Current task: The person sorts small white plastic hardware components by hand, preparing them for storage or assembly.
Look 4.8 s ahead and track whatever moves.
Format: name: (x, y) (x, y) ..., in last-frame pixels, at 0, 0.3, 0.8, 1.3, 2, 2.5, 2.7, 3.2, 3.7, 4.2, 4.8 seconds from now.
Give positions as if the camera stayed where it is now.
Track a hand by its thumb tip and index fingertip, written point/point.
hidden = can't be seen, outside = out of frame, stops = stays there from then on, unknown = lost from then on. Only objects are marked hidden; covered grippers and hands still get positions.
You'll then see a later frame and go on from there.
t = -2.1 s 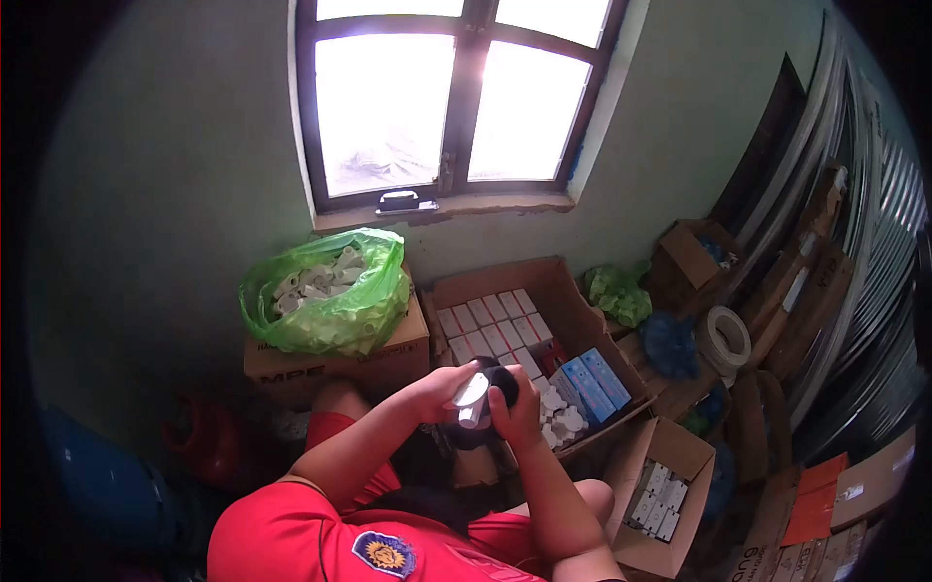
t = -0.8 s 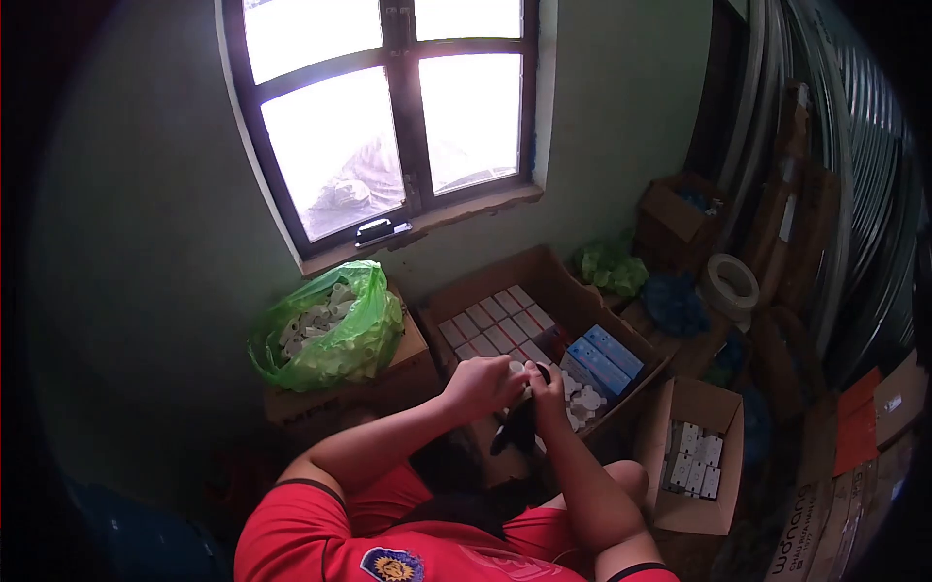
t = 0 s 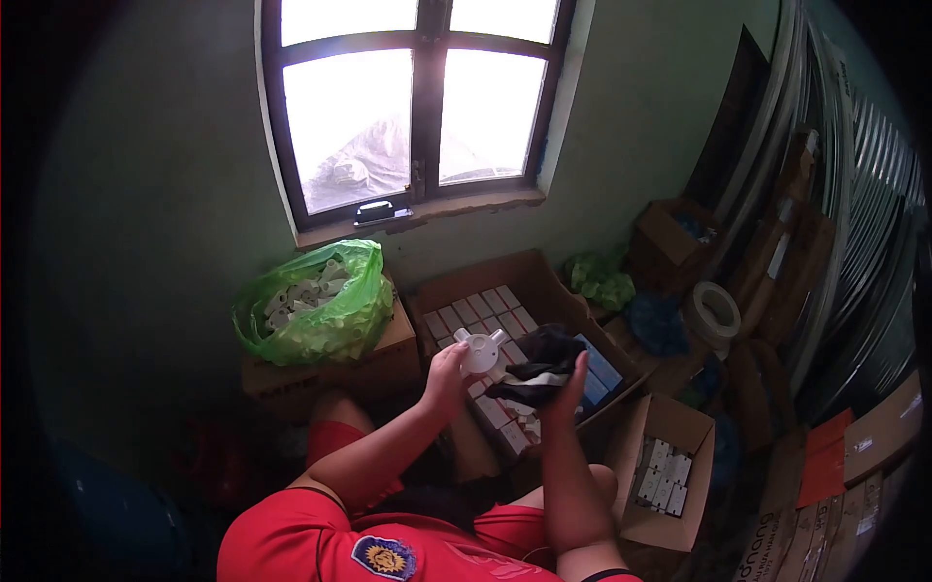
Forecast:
black cloth: (540, 364) (498, 379) (501, 374) (494, 393) (497, 414) (494, 388) (494, 393) (492, 389) (501, 383) (507, 376) (527, 366)
white round plastic junction box: (479, 351) (480, 387) (477, 374) (477, 385) (491, 369) (472, 376) (467, 370) (463, 378) (475, 380) (507, 344) (501, 364)
left hand: (464, 342)/(482, 345) (478, 358)/(491, 365) (477, 349)/(486, 361) (472, 359)/(482, 380) (499, 382)/(490, 370) (457, 362)/(470, 367) (460, 373)/(468, 371) (464, 359)/(478, 369) (480, 357)/(484, 371) (502, 346)/(500, 328) (507, 340)/(507, 354)
right hand: (590, 353)/(559, 339) (508, 378)/(502, 357) (486, 388)/(507, 357) (496, 375)/(504, 370) (498, 375)/(487, 376) (504, 361)/(506, 371) (503, 358)/(503, 368) (486, 377)/(489, 357) (501, 358)/(507, 366) (525, 343)/(505, 349) (525, 349)/(529, 348)

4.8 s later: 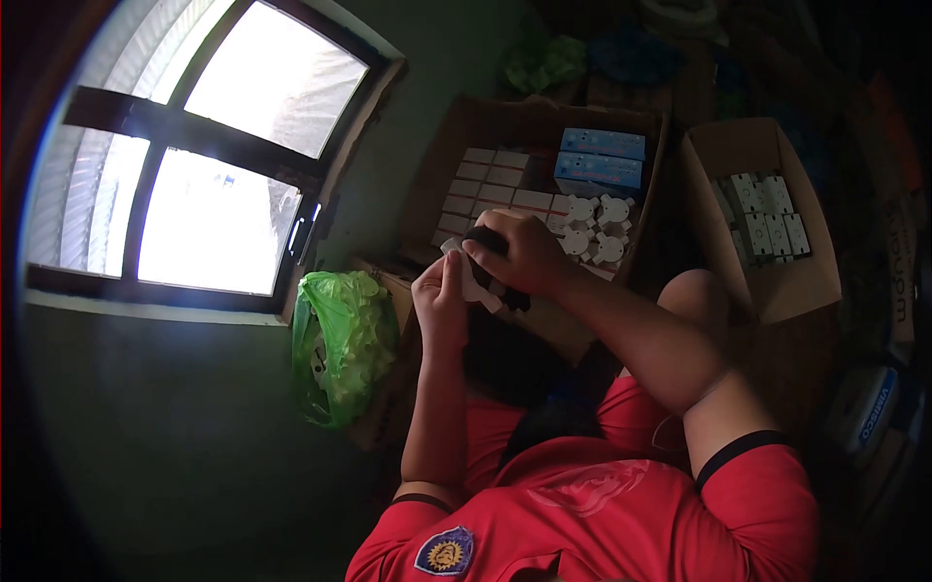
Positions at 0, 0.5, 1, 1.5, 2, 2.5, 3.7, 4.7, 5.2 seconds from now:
black cloth: (494, 259) (489, 237) (544, 192) (533, 211) (585, 148) (662, 135) (641, 134) (631, 137) (601, 154)
white round plastic junction box: (472, 276) (467, 244) (539, 251) (497, 230) (517, 208) hidden hidden hidden hidden
left hand: (452, 251)/(470, 259) (479, 251)/(477, 230) (559, 275)/(529, 235) (499, 240)/(469, 208) (521, 229)/(511, 181) (567, 219)/(574, 194) (577, 214)/(587, 196) (575, 216)/(574, 186) (288, 344)/(285, 342)
right hand: (471, 248)/(481, 236) (475, 242)/(476, 208) (571, 149)/(549, 168) (514, 203)/(512, 190) (564, 144)/(584, 124) (666, 99)/(673, 101) (640, 101)/(647, 101) (626, 103)/(637, 102) (609, 111)/(593, 122)

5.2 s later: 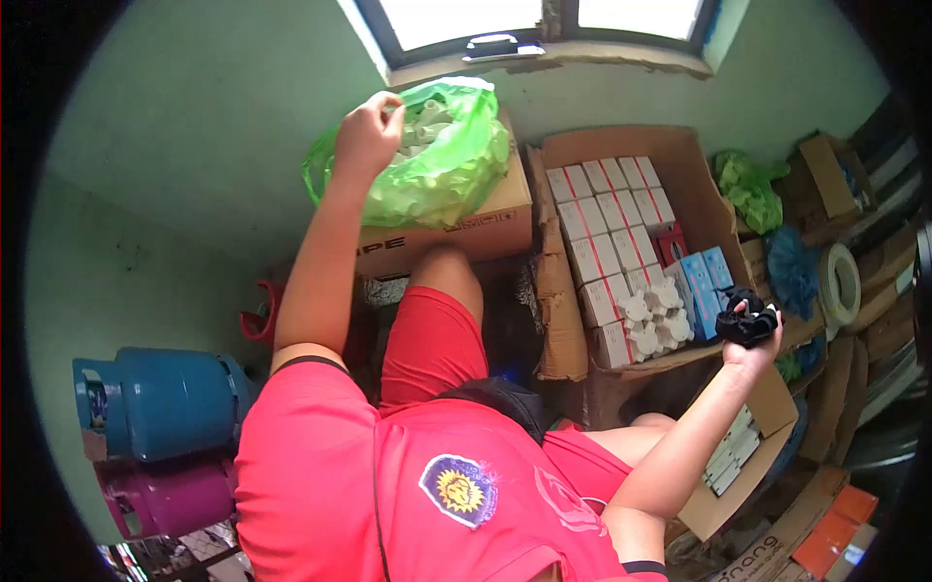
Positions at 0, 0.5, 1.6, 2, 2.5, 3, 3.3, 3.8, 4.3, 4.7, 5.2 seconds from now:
black cloth: (746, 319) (722, 294) (721, 300) (718, 295) (602, 280) (663, 323) (664, 347) (660, 327) (697, 311) (656, 332) (701, 333)
white round plastic junction box: hidden hidden hidden (349, 143) (545, 266) (616, 293) (608, 323) (620, 304) (662, 288) (706, 311) (692, 309)
left hand: (402, 109)/(397, 103) (349, 171)/(347, 166) (359, 158)/(365, 137) (346, 154)/(340, 142) (562, 248)/(562, 252) (618, 265)/(629, 282) (610, 320)/(617, 325) (638, 267)/(638, 287) (672, 264)/(661, 268) (701, 330)/(707, 299) (711, 307)/(695, 288)
right hand: (780, 313)/(768, 303) (756, 279)/(743, 274) (756, 280)/(744, 276) (754, 275)/(741, 270) (606, 287)/(623, 235) (635, 327)/(674, 294) (636, 359)/(681, 330) (644, 328)/(671, 314) (716, 298)/(702, 302) (697, 290)/(675, 282) (721, 310)/(712, 315)

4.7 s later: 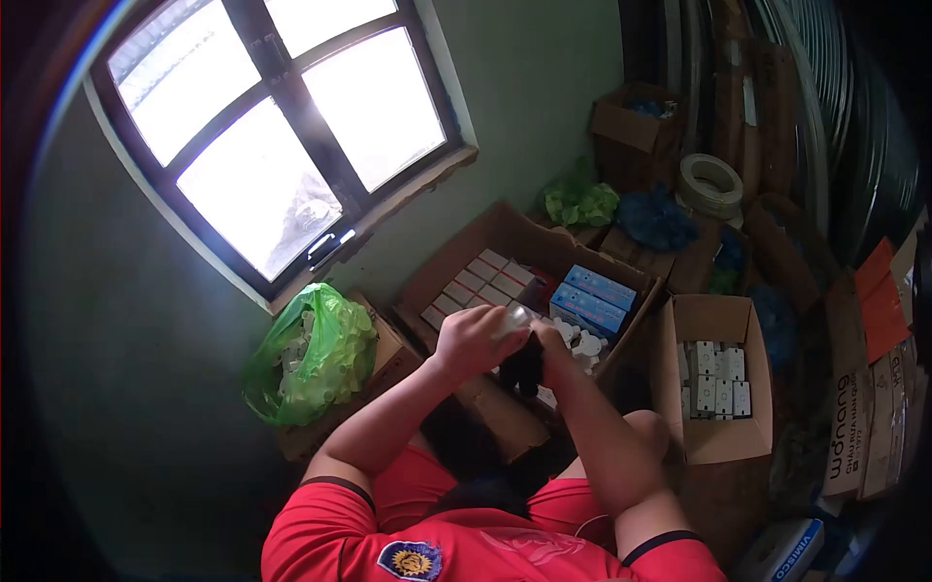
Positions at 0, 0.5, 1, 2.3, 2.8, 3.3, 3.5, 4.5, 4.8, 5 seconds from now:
black cloth: (523, 362) (539, 335) (533, 334) (480, 355) (484, 346) (519, 377) (519, 382) (526, 388) (521, 360) (522, 341)
white round plastic junction box: (514, 320) (510, 327) (461, 314) (472, 363) (467, 351) (496, 332) (497, 340) (509, 345) (497, 333) (487, 333)
left hand: (522, 334)/(508, 313) (517, 315)/(506, 313) (436, 309)/(452, 300) (458, 336)/(477, 335) (447, 327)/(453, 342) (507, 352)/(493, 340) (510, 355)/(492, 335) (522, 367)/(501, 351) (500, 311)/(488, 315) (473, 300)/(477, 314)
right hand: (526, 312)/(509, 321) (534, 310)/(539, 318) (576, 301)/(535, 293) (462, 401)/(483, 353) (468, 363)/(488, 326) (514, 324)/(499, 330) (517, 325)/(504, 327) (519, 327)/(502, 335) (527, 320)/(528, 332) (518, 323)/(525, 326)

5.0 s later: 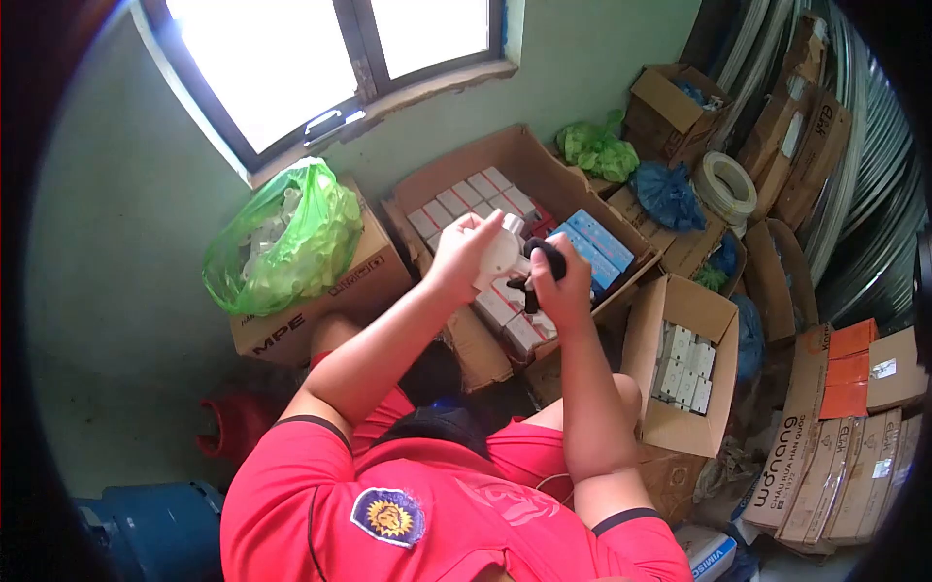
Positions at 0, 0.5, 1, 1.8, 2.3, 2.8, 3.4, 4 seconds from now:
black cloth: (540, 271) (506, 285) (504, 308) (520, 258) (538, 264) (509, 317) (549, 253) (549, 256)
white round plastic junction box: (499, 252) (472, 295) (479, 284) (488, 267) (509, 269) (506, 285) (477, 254) (532, 241)
left hand: (494, 212)/(492, 229) (482, 240)/(501, 238) (524, 263)/(536, 221) (495, 232)/(503, 257) (521, 239)/(513, 265) (507, 304)/(495, 273) (452, 237)/(482, 245) (528, 250)/(536, 260)
right hand: (542, 251)/(546, 256) (499, 267)/(503, 268) (523, 245)/(500, 244) (544, 259)/(524, 236) (547, 238)/(544, 246) (512, 252)/(491, 279) (588, 232)/(560, 231) (536, 244)/(554, 235)

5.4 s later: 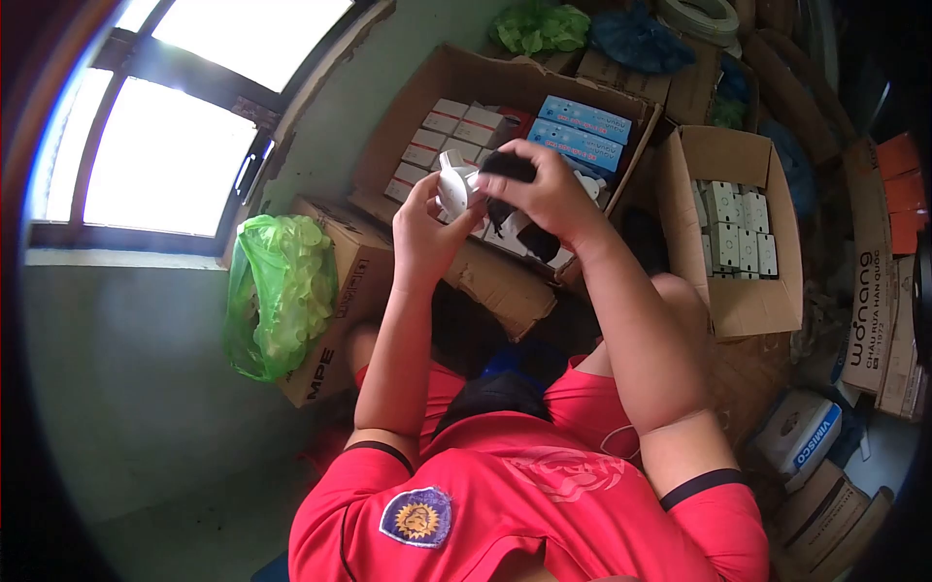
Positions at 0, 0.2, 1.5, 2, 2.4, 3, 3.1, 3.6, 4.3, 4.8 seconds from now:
black cloth: (514, 189) (648, 135) (637, 147) (638, 149) (639, 149) (638, 150) (637, 150) (636, 149) (637, 149) (601, 152)
white round plastic junction box: (456, 189) (499, 201) hidden hidden hidden hidden hidden hidden hidden hidden
left hand: (481, 205)/(448, 176) (518, 214)/(491, 201) (584, 232)/(555, 215) (587, 232)/(554, 214) (589, 230)/(555, 215) (590, 230)/(556, 214) (589, 231)/(556, 215) (590, 230)/(557, 215) (581, 222)/(550, 214) (223, 273)/(230, 268)
right hand: (483, 184)/(495, 171) (665, 90)/(660, 98) (676, 101)/(659, 106) (679, 102)/(657, 107) (680, 103)/(659, 107) (679, 103)/(657, 106) (680, 103)/(657, 107) (677, 102)/(659, 108) (670, 99)/(653, 107) (622, 101)/(588, 115)

